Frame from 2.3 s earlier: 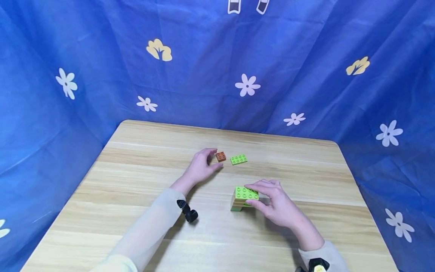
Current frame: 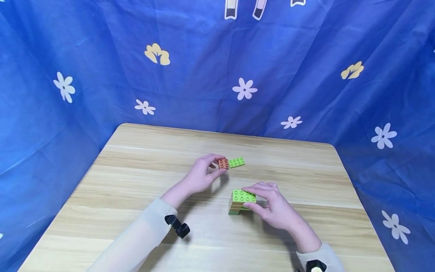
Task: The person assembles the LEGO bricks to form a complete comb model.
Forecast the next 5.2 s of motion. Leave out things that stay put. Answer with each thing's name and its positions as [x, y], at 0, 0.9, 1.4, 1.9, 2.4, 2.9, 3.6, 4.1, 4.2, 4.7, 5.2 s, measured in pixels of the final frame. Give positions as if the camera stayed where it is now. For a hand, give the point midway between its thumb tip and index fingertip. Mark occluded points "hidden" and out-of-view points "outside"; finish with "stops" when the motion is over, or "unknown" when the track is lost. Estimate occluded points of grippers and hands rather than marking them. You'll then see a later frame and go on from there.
brown square LEGO brick: [223, 164] [238, 189] [239, 193] stops
left hand: [214, 165] [230, 189] [231, 194] [232, 197] [235, 196] [235, 197] stops
right hand: [231, 199] [232, 198] [232, 199] [232, 198] [232, 198] [232, 198] [232, 199] [241, 190] [242, 187] [240, 174] [235, 167]

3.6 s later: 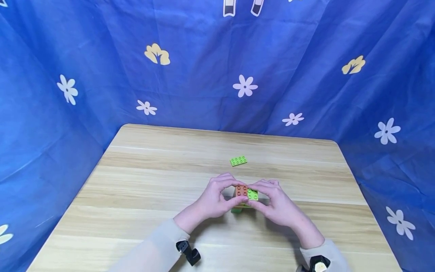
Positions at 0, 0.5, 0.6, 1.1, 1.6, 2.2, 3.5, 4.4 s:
lime green flat LEGO plate: [239, 161] [239, 161] [239, 161] [239, 161] [239, 161] [238, 161] [245, 158] [248, 159]
right hand: [234, 196] [242, 188] [244, 184] [241, 172] [237, 165] [233, 161] [236, 158] [238, 159]

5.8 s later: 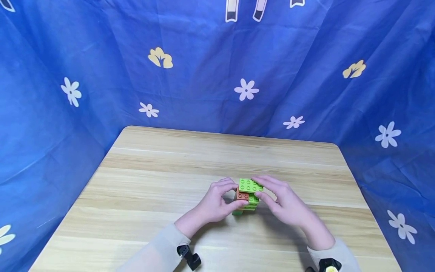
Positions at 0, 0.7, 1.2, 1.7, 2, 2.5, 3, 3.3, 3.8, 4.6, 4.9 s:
brown square LEGO brick: [243, 196] [242, 199] [242, 199] hidden hidden hidden hidden hidden hidden [243, 184] [243, 182]
lime green flat LEGO plate: [251, 186] [249, 192] [249, 191] [249, 192] [249, 192] [249, 192] [249, 192] [249, 193] [249, 189] [248, 179] [248, 176]
green and brown LEGO comb assembly: [245, 206] [245, 206] [245, 206] [245, 206] [245, 206] [245, 206] [245, 206] [244, 206] [244, 204] [243, 197] [243, 195]
left hand: [236, 199] [235, 200] [235, 198] [235, 193] [234, 193] [235, 194] [235, 195] [235, 195] [235, 190] [233, 179] [232, 175]
right hand: [242, 187] [240, 192] [239, 193] [239, 193] [238, 193] [238, 193] [237, 194] [237, 194] [238, 190] [238, 187] [239, 186]

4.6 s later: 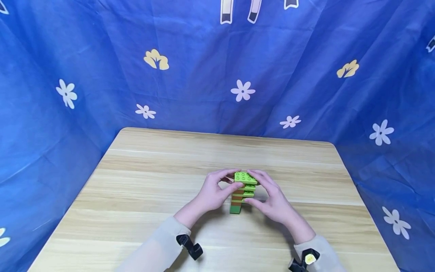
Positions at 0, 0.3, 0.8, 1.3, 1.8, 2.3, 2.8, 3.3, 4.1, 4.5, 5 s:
brown square LEGO brick: [240, 184] [240, 181] [240, 179] [239, 176] [239, 173] [238, 170] [237, 168] stops
lime green flat LEGO plate: [245, 178] [245, 175] [246, 173] [245, 170] [244, 167] [244, 164] [243, 163] stops
green and brown LEGO comb assembly: [241, 196] [241, 195] [241, 193] [241, 191] [240, 189] [239, 187] [239, 185] stops
left hand: [230, 179] [229, 175] [228, 180] [228, 181] [228, 178] [228, 175] [227, 173] [226, 172] stops
right hand: [235, 187] [237, 185] [238, 183] [238, 180] [237, 180] [237, 178] [237, 176] stops

